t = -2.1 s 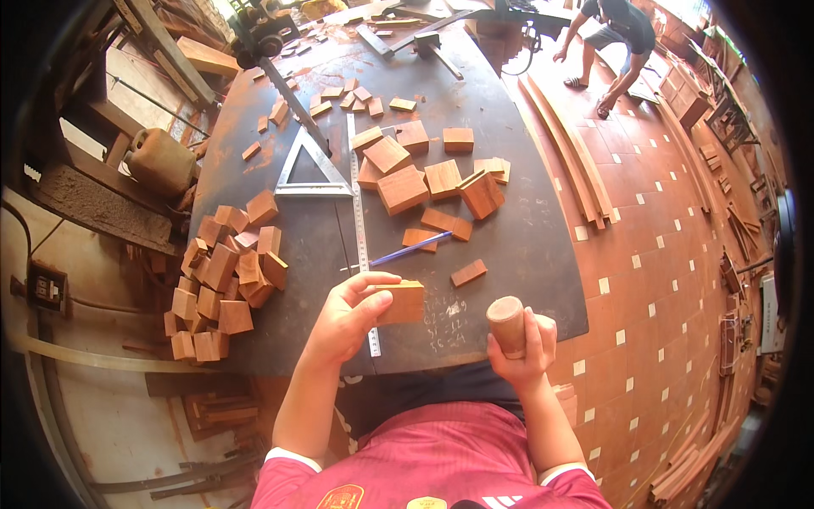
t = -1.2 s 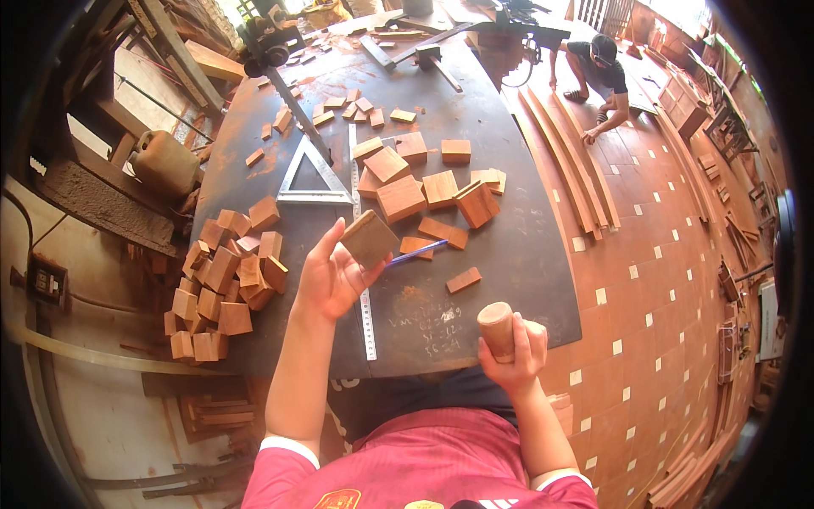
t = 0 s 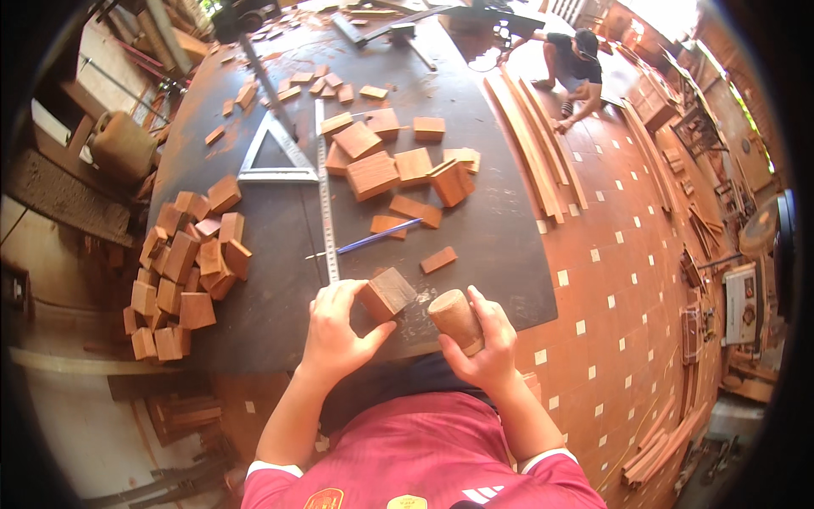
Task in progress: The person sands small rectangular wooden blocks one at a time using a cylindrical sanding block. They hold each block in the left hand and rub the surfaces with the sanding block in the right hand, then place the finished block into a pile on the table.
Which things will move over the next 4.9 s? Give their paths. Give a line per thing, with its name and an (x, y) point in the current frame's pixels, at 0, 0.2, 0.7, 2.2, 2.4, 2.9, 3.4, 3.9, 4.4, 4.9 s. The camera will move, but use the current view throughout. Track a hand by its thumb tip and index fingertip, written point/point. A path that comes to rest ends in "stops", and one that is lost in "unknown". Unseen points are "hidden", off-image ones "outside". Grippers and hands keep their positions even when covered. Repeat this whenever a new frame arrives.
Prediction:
cylindrical sanding block: (455, 321) (425, 321) (375, 315) (383, 330) (387, 297) (385, 336) (411, 314) (430, 317) (419, 311) (414, 312)
dark-faced wooden block: (387, 295) (379, 303) (363, 319) (380, 302) (367, 307) (384, 302) (380, 304) (384, 305) (381, 301) (384, 296)
right hand: (441, 334)/(469, 289) (415, 341)/(432, 285) (372, 330)/(374, 285) (377, 346)/(385, 294) (382, 317)/(394, 265) (382, 354)/(384, 305) (407, 333)/(414, 281) (419, 331)/(437, 278) (408, 332)/(421, 283) (403, 337)/(410, 285)

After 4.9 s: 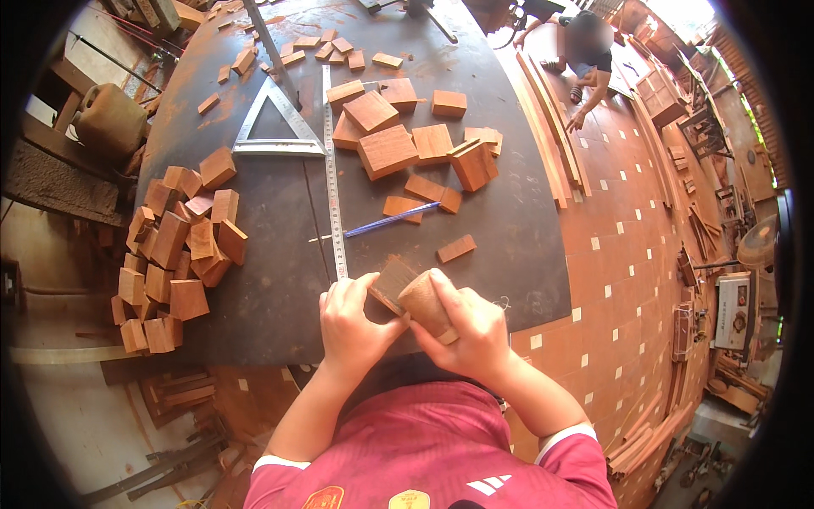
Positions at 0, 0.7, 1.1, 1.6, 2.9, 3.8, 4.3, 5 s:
cylindrical sanding block: (429, 307) (409, 327) (399, 300) (409, 319) (424, 317) (444, 295) (460, 277) (437, 256)
dark-faced wooden block: (393, 285) (398, 287) (386, 280) (399, 279) (398, 280) (405, 283) stops
left hand: (405, 311)/(376, 277) (400, 313)/(378, 280) (397, 308)/(378, 276) (399, 308)/(378, 276) (403, 307)/(380, 273) (409, 308)/(386, 272) stops
right hand: (414, 331)/(427, 278) (404, 336)/(412, 282) (396, 314)/(408, 262) (403, 336)/(411, 283) (416, 332)/(425, 277) (429, 311)/(445, 252) (444, 292)/(457, 241) (421, 276)/(439, 220)

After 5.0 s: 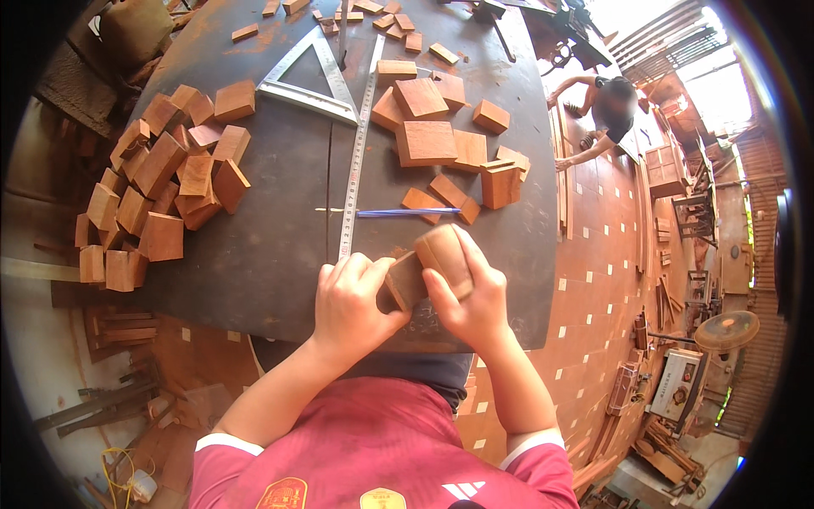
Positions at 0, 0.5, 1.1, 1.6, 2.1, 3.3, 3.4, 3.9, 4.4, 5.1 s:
cylindrical sanding block: (445, 261) (452, 279) (467, 293) (467, 288) (453, 266) (465, 291) (462, 282) (441, 319) (438, 316) (450, 301)
left hand: (401, 306)/(391, 265) (404, 305)/(393, 262) (404, 304)/(394, 262) (402, 303)/(395, 260) (401, 304)/(394, 260) (405, 302)/(398, 258) (406, 301)/(400, 256) (408, 299)/(395, 250) (403, 307)/(414, 254) (414, 307)/(410, 263)
right hand: (424, 277)/(456, 226) (432, 294)/(462, 243) (449, 302)/(471, 258) (448, 298)/(474, 256) (432, 278)/(464, 230) (443, 304)/(482, 252) (440, 294)/(478, 245) (422, 329)/(462, 282) (422, 336)/(456, 283) (428, 311)/(480, 266)

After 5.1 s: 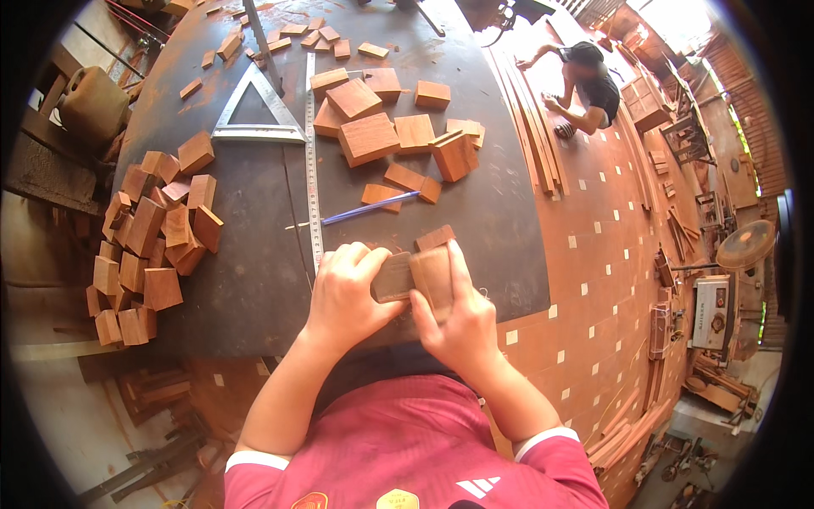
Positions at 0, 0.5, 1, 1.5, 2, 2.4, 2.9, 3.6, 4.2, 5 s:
cylindrical sanding block: (434, 282) (444, 308) (461, 289) (427, 315) (427, 317) (433, 300) (430, 305) (440, 294) (418, 327) (420, 323)
left hand: (402, 297)/(386, 256) (405, 295)/(387, 256) (393, 315)/(391, 240) (400, 310)/(396, 252) (397, 309)/(397, 254) (402, 310)/(397, 254) stops
right hand: (415, 298)/(454, 241) (423, 321)/(463, 266) (441, 306)/(479, 256) (428, 336)/(429, 285) (426, 334)/(429, 280) (428, 323)/(435, 267) (427, 327)/(432, 270) (431, 316)/(443, 258) (416, 347)/(417, 296) (416, 343)/(420, 289)

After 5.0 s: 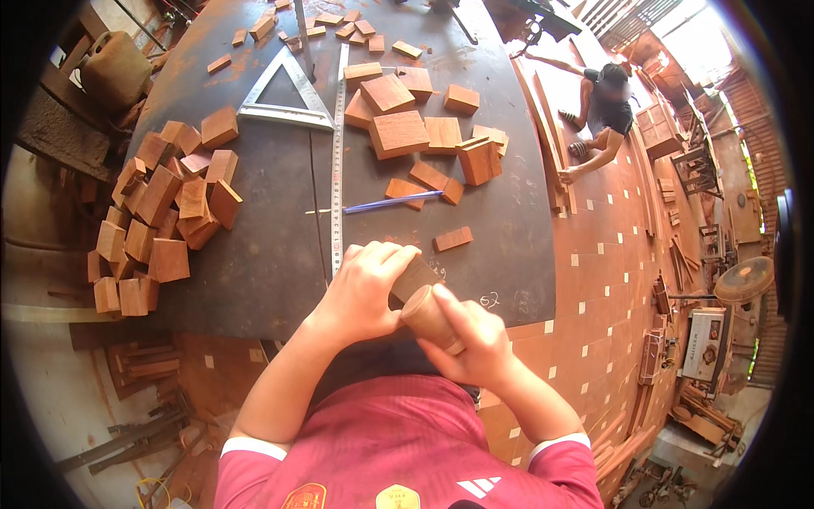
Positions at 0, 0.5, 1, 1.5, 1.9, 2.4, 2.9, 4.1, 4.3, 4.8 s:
cylindrical sanding block: (431, 319) (428, 323) (520, 286) (487, 289) (441, 308) (439, 311) (452, 287) (450, 294) (442, 315) (469, 267)
dark-faced wooden block: (415, 277) (416, 279) (417, 261) (411, 264) (408, 272) (415, 267) (405, 275) (409, 276) stops
left hand: (416, 308)/(416, 251) (412, 309)/(414, 251) (424, 301)/(409, 218) (414, 292)/(414, 233) (408, 299)/(407, 238) stops
right hand: (424, 340)/(435, 285) (421, 343)/(432, 290) (497, 298)/(539, 254) (464, 302)/(505, 253) (424, 329)/(455, 277) (423, 334)/(447, 280) (433, 306)/(465, 255) (428, 311)/(473, 262) (416, 327)/(469, 281) (451, 277)/(493, 240)

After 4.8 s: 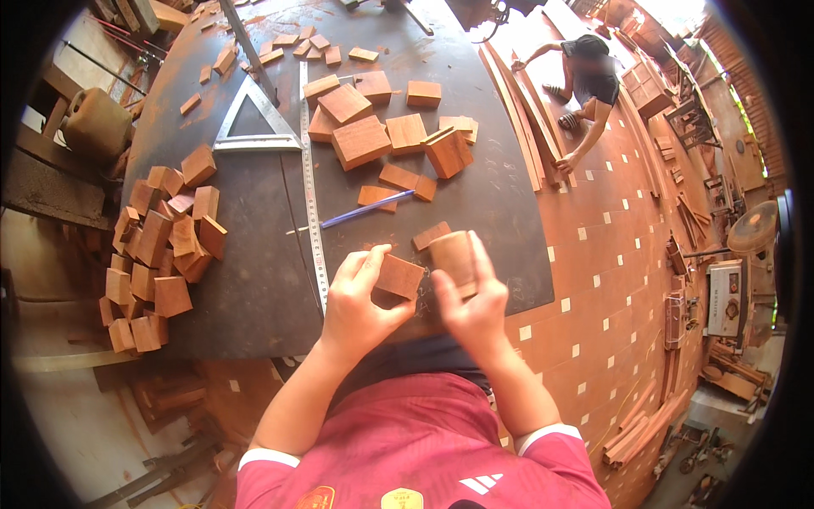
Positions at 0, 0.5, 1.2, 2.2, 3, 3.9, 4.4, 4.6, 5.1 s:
cylindrical sanding block: (454, 263) (499, 288) (482, 268) (495, 271) (497, 263) (495, 265) (493, 266) (491, 267) (484, 284)
dark-faced wooden block: (398, 277) (393, 266) (361, 75) (385, 75) stops
reddish wooden block: (198, 165) (198, 165) (198, 165) (198, 165) (198, 165) (198, 165) (200, 164) (204, 144) (391, 278)
left hand: (410, 299)/(387, 246) (407, 287)/(377, 232) (374, 93)/(337, 49) (152, 280)/(129, 269) (142, 216)/(125, 220) (168, 195)/(148, 182) (214, 181)/(205, 157) (233, 166)/(214, 138) (409, 304)/(386, 246)
right hand: (437, 276)/(475, 232) (529, 284)/(484, 275) (466, 279)/(507, 261) (482, 285)/(515, 262) (484, 276)/(515, 253) (479, 276)/(514, 255) (476, 277)/(512, 256) (475, 278)/(512, 257) (466, 306)/(497, 259)

